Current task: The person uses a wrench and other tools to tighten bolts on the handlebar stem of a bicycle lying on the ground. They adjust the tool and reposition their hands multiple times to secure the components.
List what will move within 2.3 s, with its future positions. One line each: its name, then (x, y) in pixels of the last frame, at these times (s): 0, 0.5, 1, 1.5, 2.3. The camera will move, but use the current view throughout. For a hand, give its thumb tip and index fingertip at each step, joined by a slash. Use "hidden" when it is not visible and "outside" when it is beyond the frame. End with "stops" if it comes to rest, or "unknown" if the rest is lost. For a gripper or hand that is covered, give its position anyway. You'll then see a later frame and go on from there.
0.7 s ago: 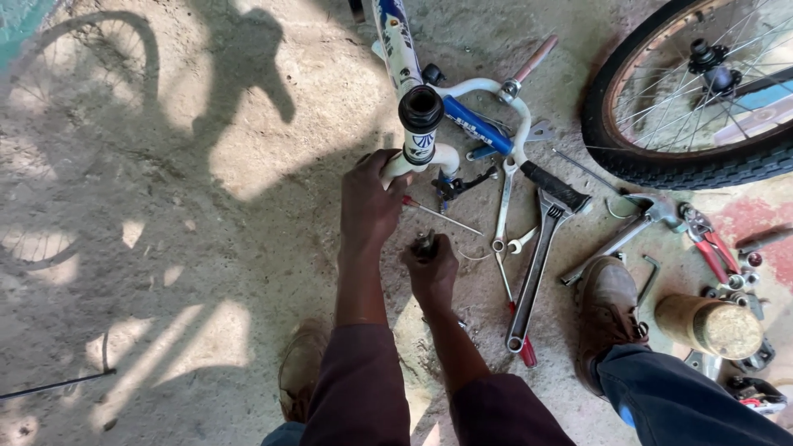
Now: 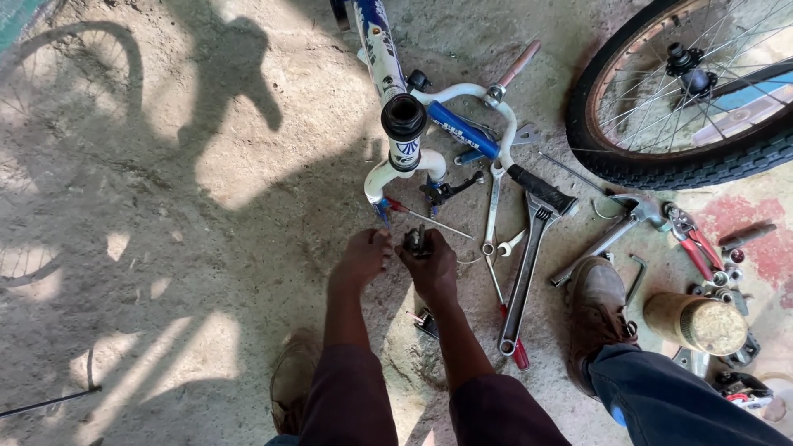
black brake arm with pad: (418, 242) (400, 254) (377, 228) (412, 230) (412, 230)
black brake arm with pad: (451, 190) (451, 190) (457, 189) (453, 187) (473, 225)
left hand: (388, 229)/(389, 238) (391, 244)/(401, 236) (372, 180)/(359, 169) (401, 177)/(389, 161) (404, 172)/(393, 158)
right hand: (399, 250)/(417, 247) (402, 265)/(402, 247) (429, 203)/(451, 192) (425, 194)/(435, 191) (460, 243)/(464, 248)

